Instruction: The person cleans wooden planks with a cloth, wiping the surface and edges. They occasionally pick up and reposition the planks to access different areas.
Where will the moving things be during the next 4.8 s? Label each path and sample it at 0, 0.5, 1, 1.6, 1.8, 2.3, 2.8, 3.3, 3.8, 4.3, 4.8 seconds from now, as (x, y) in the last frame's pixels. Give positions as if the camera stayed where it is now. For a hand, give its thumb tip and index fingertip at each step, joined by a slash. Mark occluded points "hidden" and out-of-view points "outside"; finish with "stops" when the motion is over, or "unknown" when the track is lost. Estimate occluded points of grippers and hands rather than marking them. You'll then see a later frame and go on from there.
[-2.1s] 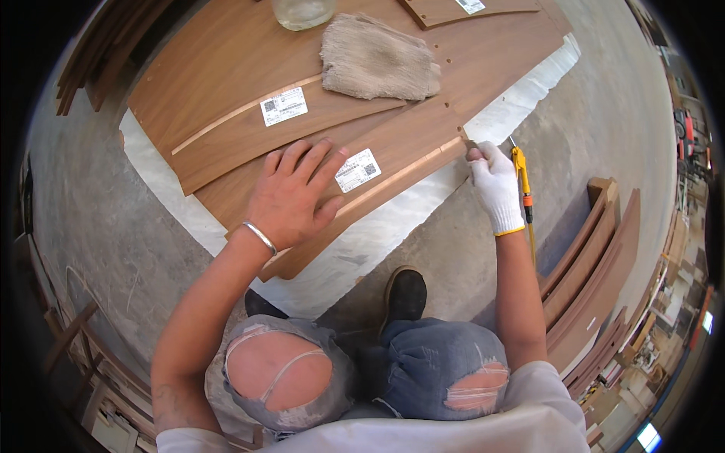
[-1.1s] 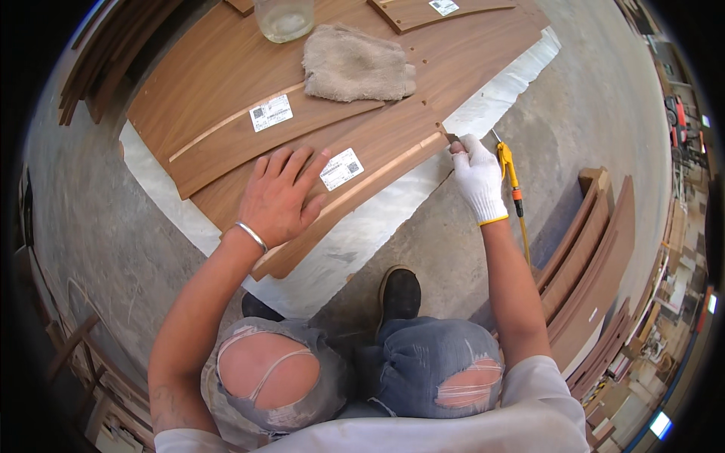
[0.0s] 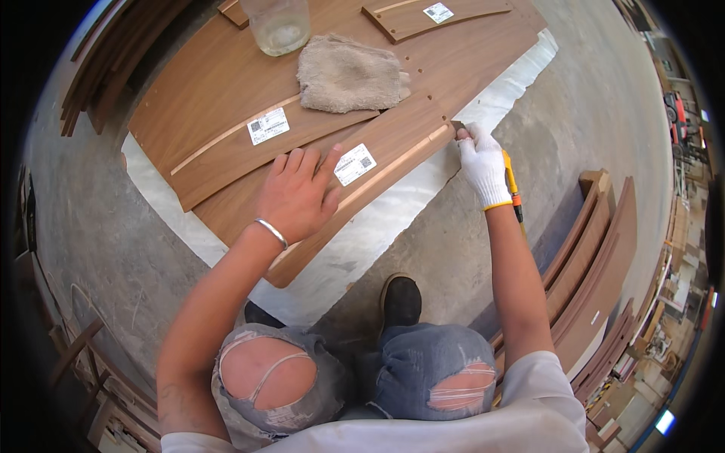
wooden plank with label, pale strip and drilled holes: (356, 181) (366, 172) stops
small metal scraper blade: (458, 126) (460, 129) (452, 134) (365, 201) (392, 178) (410, 166) (391, 177) (376, 188) (467, 121) stops
left hand: (331, 190)/(335, 147) (343, 182)/(346, 138) (341, 178)/(349, 138) (336, 175)/(343, 138) stops
right hand: (459, 130)/(462, 133) (461, 135)/(462, 136) (453, 141)/(453, 139) (378, 203)/(381, 199) (393, 188)/(396, 184) (410, 175)/(410, 167) (396, 182)/(398, 174) (382, 196)/(385, 190) (467, 124)/(470, 126) (467, 130)/(470, 135) (467, 129)/(471, 135)

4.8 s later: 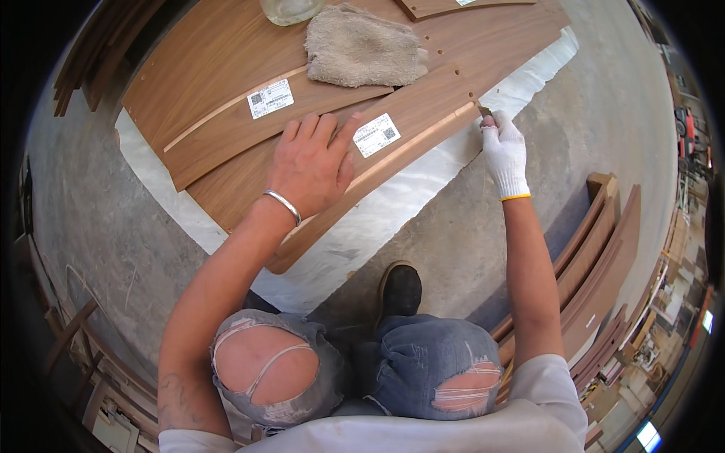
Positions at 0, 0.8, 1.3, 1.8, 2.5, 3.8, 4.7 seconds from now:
small metal scraper blade: (485, 112) (438, 140) (400, 162) (358, 199) (302, 276) (313, 233) (313, 289)
right hand: (486, 117)/(488, 124) (438, 148)/(441, 137) (404, 175)/(406, 166) (364, 207)/(366, 197) (318, 280)/(318, 272) (319, 249)/(328, 237) (324, 291)/(318, 286)

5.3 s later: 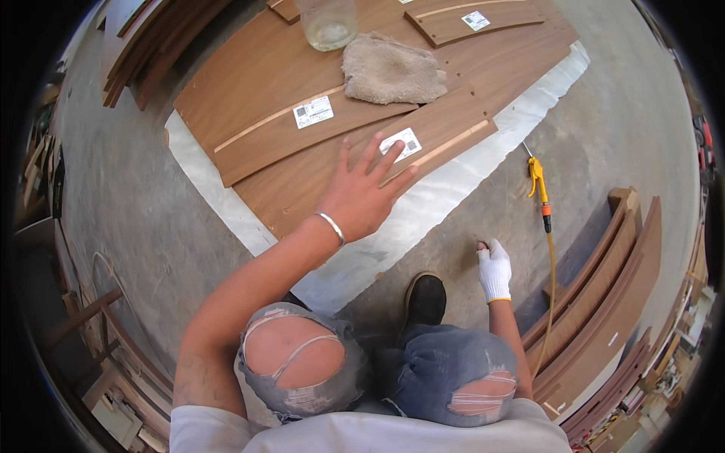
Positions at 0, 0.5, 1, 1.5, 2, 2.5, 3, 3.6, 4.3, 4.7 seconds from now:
wooden plank with label, pale strip and drilled holes: (399, 156) (351, 166) (343, 161) (346, 155) (355, 155) (346, 159) (365, 151) (337, 163) stops
wooden plank with label and pale strip: (316, 125) (316, 125) (315, 120) (332, 116) stops
beige cloth: (391, 71) (391, 71) (393, 49) (431, 148) (275, 231) (414, 171) (326, 201) (532, 156) (540, 165) (457, 141)
left hand: (389, 198)/(412, 169) (328, 207)/(357, 186) (299, 166)/(289, 127) (297, 159)/(308, 127) (304, 153)/(319, 122) (302, 150)/(317, 122) (304, 147)/(320, 119) (306, 147)/(320, 120) (293, 259)/(291, 220) (286, 260)/(283, 224)
right hand: (480, 246)/(482, 247) (491, 191)/(498, 164) (404, 77)/(401, 63) (410, 187)/(404, 168) (280, 270)/(272, 260) (420, 211)/(410, 196) (325, 247)/(312, 231) (545, 175)/(542, 155) (548, 183)/(555, 163) (455, 180)/(452, 148)

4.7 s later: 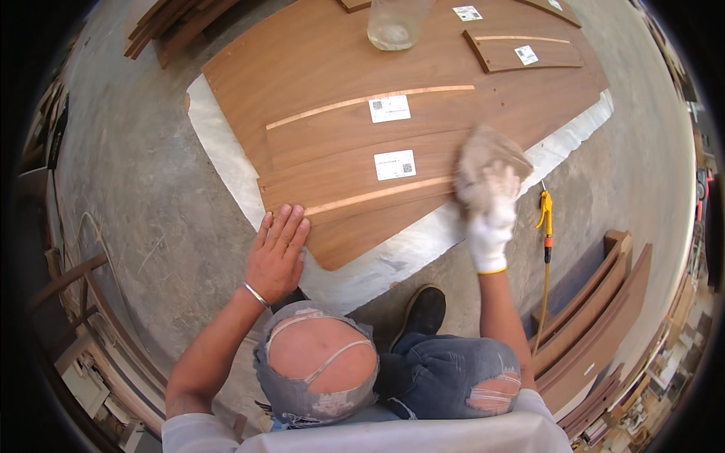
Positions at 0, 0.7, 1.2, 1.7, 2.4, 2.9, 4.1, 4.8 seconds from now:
wooden plank with label, pale strip and drilled holes: (391, 170) (389, 176) (394, 184) (472, 189) stops
wooden plank with label and pale strip: (382, 122) (382, 122) (382, 122) (381, 120) (398, 181) stops
beige cloth: (489, 168) (495, 171) (495, 172) (511, 187) (536, 205) (555, 207) (480, 122) (480, 122)
small metal scraper blade: (495, 269) (495, 269) (495, 269) (495, 269) (495, 269) (495, 269) (495, 269) (499, 253)
left hand: (299, 255)/(305, 218) (358, 194)/(349, 145) (375, 210)/(366, 162) (333, 151)/(338, 102) (354, 227)/(368, 191) (315, 257)/(338, 236) (350, 233)/(376, 219) (349, 238)/(381, 218)
right hand: (480, 203)/(484, 173) (489, 211)/(499, 177) (492, 211)/(501, 178) (504, 221)/(504, 190) (547, 224)/(541, 203) (565, 234)/(560, 211) (538, 221)/(545, 207) (500, 258)/(501, 254)

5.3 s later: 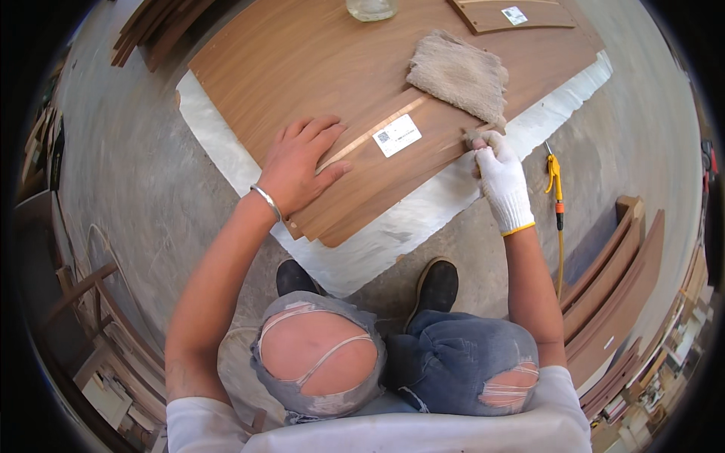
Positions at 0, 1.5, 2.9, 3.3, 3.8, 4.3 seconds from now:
wooden plank with label and pale strip: (391, 153) (410, 151) stops
small metal scraper blade: (469, 136) (413, 179) (433, 163) (422, 173) (379, 214) (360, 235)
left hand: (343, 165)/(339, 126) (386, 148)/(373, 124) (392, 148)/(370, 118) stops
right hand: (476, 145)/(470, 141) (422, 186)/(426, 181) (433, 172)/(440, 169) (422, 182)/(426, 177) (391, 220)/(397, 213) (372, 242)/(381, 234)

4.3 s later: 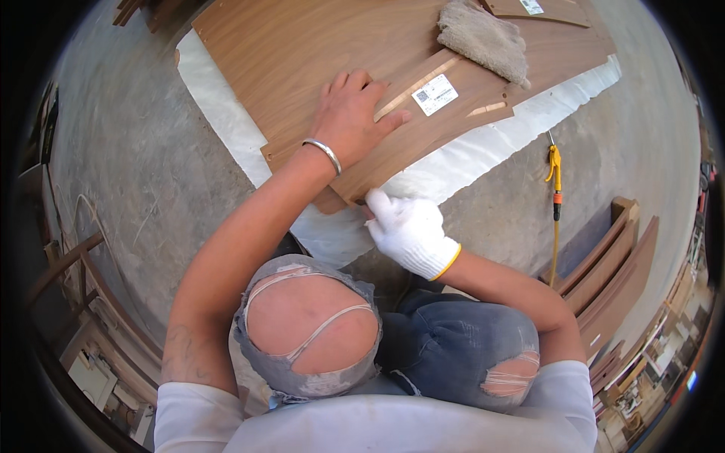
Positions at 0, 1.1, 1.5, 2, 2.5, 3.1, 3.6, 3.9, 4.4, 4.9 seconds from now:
wooden plank with label, pale strip and drilled holes: (481, 114) (481, 114) (481, 114) (481, 114) (481, 114) (481, 114) (481, 114) (454, 128) (439, 138) (549, 128)
wooden plank with label and pale strip: (419, 120) (421, 122) (418, 117) (417, 119) (412, 118) (415, 103) (417, 100) (409, 95) (395, 120) (510, 153)
beige cloth: (484, 41) (484, 41) (478, 29) (476, 120) (456, 114) (514, 49) (526, 55) (520, 60) stops
small metal scraper blade: (361, 203) (505, 214) (515, 221) stops
left hand: (404, 115)/(382, 86) (402, 172)/(437, 140) (401, 168)/(437, 149) (382, 120)/(388, 83) (376, 110)/(378, 82) (374, 108)/(377, 77) (413, 149)/(405, 76) (394, 144)/(392, 71) (373, 163)/(380, 82) (467, 162)/(520, 108)
right hand: (372, 212)/(382, 204) (509, 218)/(513, 206) (471, 54)/(487, 20) (468, 167)/(465, 132) (458, 157)/(451, 117) (514, 47)/(515, 49) (484, 86)/(526, 58) (415, 174)/(435, 137) (400, 170)/(399, 149) (485, 148)/(484, 133)

